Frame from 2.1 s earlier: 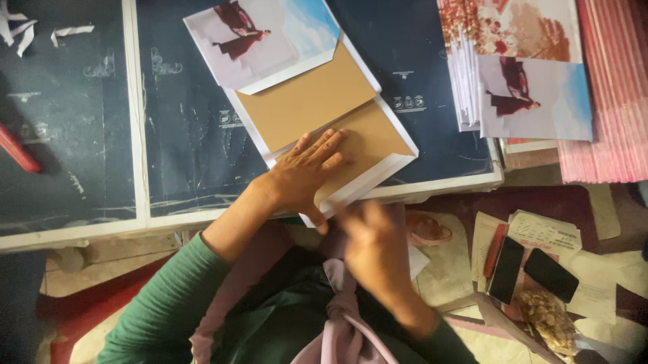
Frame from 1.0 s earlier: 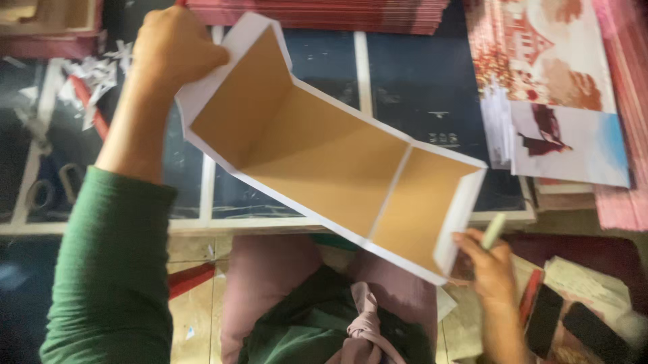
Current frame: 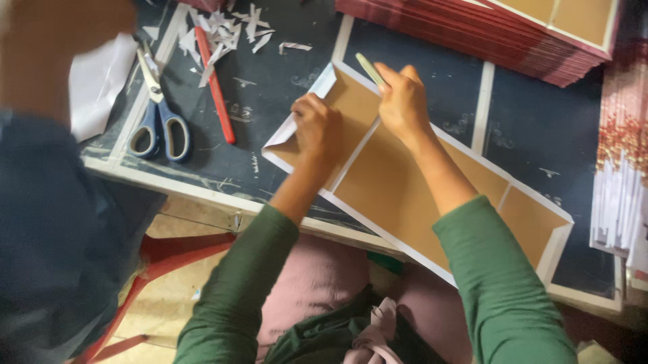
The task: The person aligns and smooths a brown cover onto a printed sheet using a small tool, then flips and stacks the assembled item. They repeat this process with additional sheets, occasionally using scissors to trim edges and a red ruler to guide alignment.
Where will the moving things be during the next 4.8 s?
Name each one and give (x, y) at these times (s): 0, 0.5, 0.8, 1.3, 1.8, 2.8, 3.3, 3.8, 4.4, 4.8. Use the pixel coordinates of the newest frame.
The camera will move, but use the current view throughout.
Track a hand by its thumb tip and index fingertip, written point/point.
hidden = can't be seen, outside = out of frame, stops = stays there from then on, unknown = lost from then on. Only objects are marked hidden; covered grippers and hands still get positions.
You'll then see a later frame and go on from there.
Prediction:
printed tri-fold cover with brown cardboard backing: (405, 192) (431, 165) (429, 165) (420, 162) (444, 180) (389, 205) (381, 209) (388, 184) stops
small pale green folding tool: (373, 73) (305, 88) (295, 90) (275, 122) (336, 93) (552, 213) (570, 189) (553, 169) (549, 175) (573, 160)
left hand: (319, 107)/(310, 100) (318, 119)/(314, 104) (337, 154)/(314, 133) (360, 208)/(334, 180) (353, 213)/(329, 180) (298, 136)/(271, 104) (370, 147)/(364, 110) (504, 183)/(503, 152) (509, 190)/(516, 160) (522, 194)/(517, 163)
right hand: (386, 86)/(376, 66) (321, 87)/(308, 74) (319, 101)/(301, 85) (303, 127)/(276, 121) (352, 102)/(337, 88) (534, 231)/(551, 206) (537, 193)/(539, 182) (538, 187)/(556, 163) (532, 187)/(550, 181) (568, 171)/(572, 160)

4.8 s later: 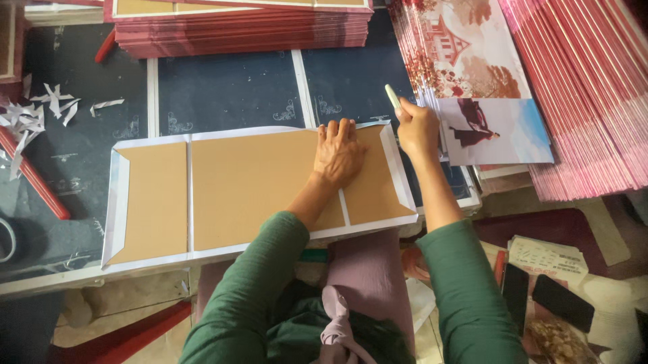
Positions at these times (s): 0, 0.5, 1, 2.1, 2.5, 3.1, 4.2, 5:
small pale green folding tool: (395, 101) (349, 123) (381, 110) (284, 131) (294, 122) (261, 125) (188, 142) (187, 130)
left hand: (366, 147)/(351, 123) (352, 157)/(336, 125) (338, 159)/(309, 129) (293, 167)/(277, 135) (263, 174)/(243, 137) (237, 179)/(223, 148) (177, 189)/(163, 156) (174, 180)/(132, 152)
right hand: (396, 111)/(396, 101) (367, 133)/(359, 119) (389, 126)/(385, 110) (305, 150)/(286, 125) (306, 140)/(296, 119) (275, 143)/(260, 122) (219, 159)/(197, 140) (208, 144)/(193, 126)

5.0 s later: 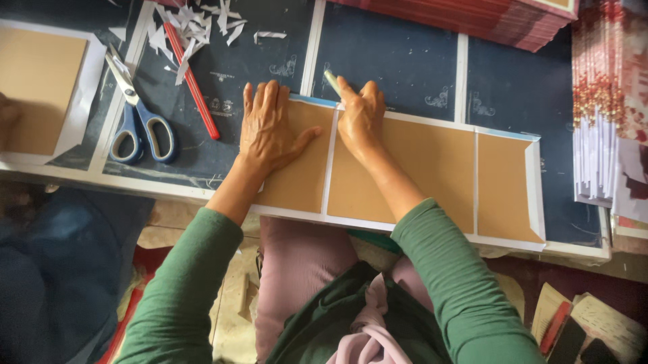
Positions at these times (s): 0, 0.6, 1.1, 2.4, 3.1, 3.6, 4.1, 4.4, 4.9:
printed tri-fold cover with brown cardboard backing: (403, 170) (403, 172) (404, 175) (406, 141) (369, 140) (375, 136) (383, 135) (384, 132) (389, 128)
small pale green folding tool: (333, 83) (275, 95) (329, 95) (591, 221) (526, 156) (504, 162) (520, 171) (469, 186) (471, 183)
left hand: (320, 132)/(287, 91) (278, 110)/(270, 105) (265, 106)/(263, 95) (456, 146)/(482, 82) (495, 176)/(492, 143) (483, 178)/(474, 145) (447, 188)/(436, 156) (437, 185)/(427, 158) (414, 189)/(407, 161)
right hand: (348, 104)/(341, 81) (295, 104)/(283, 85) (333, 107)/(331, 97) (586, 236)/(606, 220) (530, 172)/(533, 153) (513, 184)/(511, 167) (519, 193)/(519, 176) (479, 211)/(478, 188) (469, 207)/(469, 186)

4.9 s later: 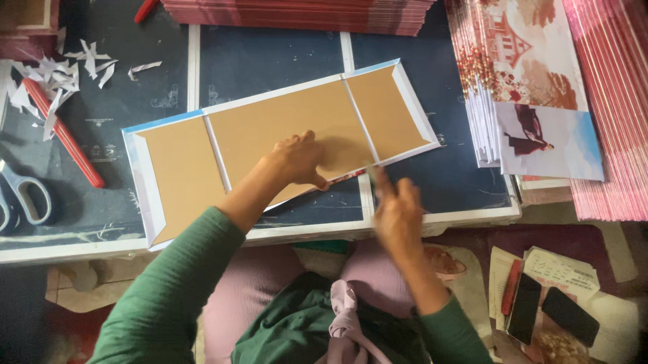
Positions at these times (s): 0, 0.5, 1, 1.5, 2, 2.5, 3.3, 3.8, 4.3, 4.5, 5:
printed tri-fold cover with brown cardboard backing: (289, 136) (290, 140) (290, 142) (286, 143) (284, 143) (278, 142) (270, 143) (274, 143) (286, 144) (287, 141) (290, 140)
small pale green folding tool: (374, 174) (317, 193) (341, 179) (263, 211) (231, 223) (273, 195) (216, 210) (305, 172) (288, 174) (440, 156) (455, 158)
left hand: (325, 191)/(316, 164) (301, 201)/(293, 172) (269, 208)/(263, 187) (253, 215)/(249, 189) (230, 218)/(227, 196) (204, 231)/(200, 202) (159, 246)/(149, 216) (155, 244)/(146, 215) (149, 241)/(148, 209) (179, 205)/(170, 174) (263, 110)/(253, 88)
right hand: (378, 197)/(372, 177) (343, 216)/(328, 188) (347, 206)/(337, 183) (285, 224)/(276, 204) (245, 244)/(236, 219) (278, 219)/(272, 198) (228, 234)/(217, 212) (307, 196)/(305, 173) (299, 196)/(299, 173) (433, 174)/(439, 161) (451, 172)/(460, 158)

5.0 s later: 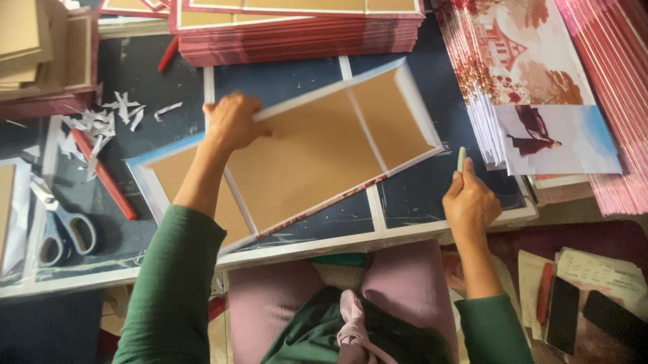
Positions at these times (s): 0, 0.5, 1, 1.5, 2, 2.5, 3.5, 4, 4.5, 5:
printed tri-fold cover with brown cardboard backing: (299, 160) (303, 190) (298, 191) (295, 191) (299, 199) (305, 173) (282, 178) (302, 171) (295, 172) (314, 169)
small pale green folding tool: (461, 162) (485, 219) (355, 122) (379, 192) (385, 210) (265, 205) (261, 196) (176, 229) (363, 103) (394, 197)
left hand: (272, 135)/(261, 116) (308, 280)/(311, 219) (306, 234)/(326, 213) (306, 232)/(327, 212) (235, 283)/(229, 218) (259, 270)/(245, 202) (271, 248)/(270, 221) (298, 261)/(306, 247) (298, 256)/(299, 230) (244, 209)/(230, 171)
right hand: (458, 176)/(466, 161) (475, 234)/(485, 215) (359, 143)/(356, 126) (386, 208)/(381, 186) (388, 222)/(385, 195) (272, 223)/(266, 196) (276, 214)/(261, 195) (199, 221)/(178, 231) (377, 115)/(362, 100) (426, 209)/(399, 190)

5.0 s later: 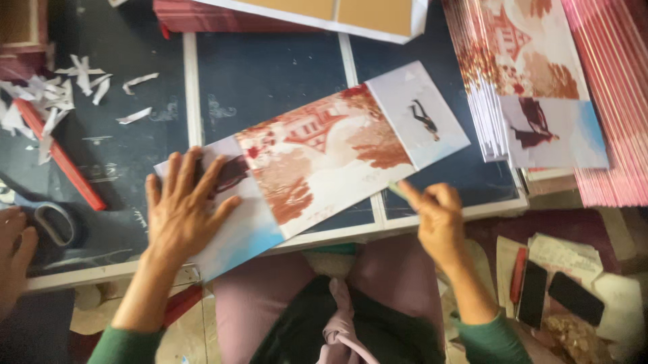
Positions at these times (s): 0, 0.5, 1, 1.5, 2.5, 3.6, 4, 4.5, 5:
printed tri-fold cover with brown cardboard backing: (324, 162) (323, 177) (305, 214) (293, 278) (605, 113) (567, 67) stops
small pale green folding tool: (399, 190) (411, 74) (444, 247) (388, 242) (585, 273) (586, 231) (502, 247) (475, 237) (457, 218)
printed tri-fold cover with brown cardboard backing: (304, 10) (304, 10) (304, 10) (304, 10) (304, 10) (353, 42) (362, 130) (384, 128) (355, 127)
left hand: (237, 202)/(220, 159) (217, 221)/(204, 174) (194, 281)/(149, 248) unknown
right hand: (431, 204)/(406, 184) (425, 82)/(412, 65) (426, 240)/(428, 231) (369, 238)/(366, 248) (592, 267)/(570, 268) (567, 208)/(552, 215) (487, 244)/(481, 240) (478, 251)/(476, 241) (468, 234)/(468, 220)

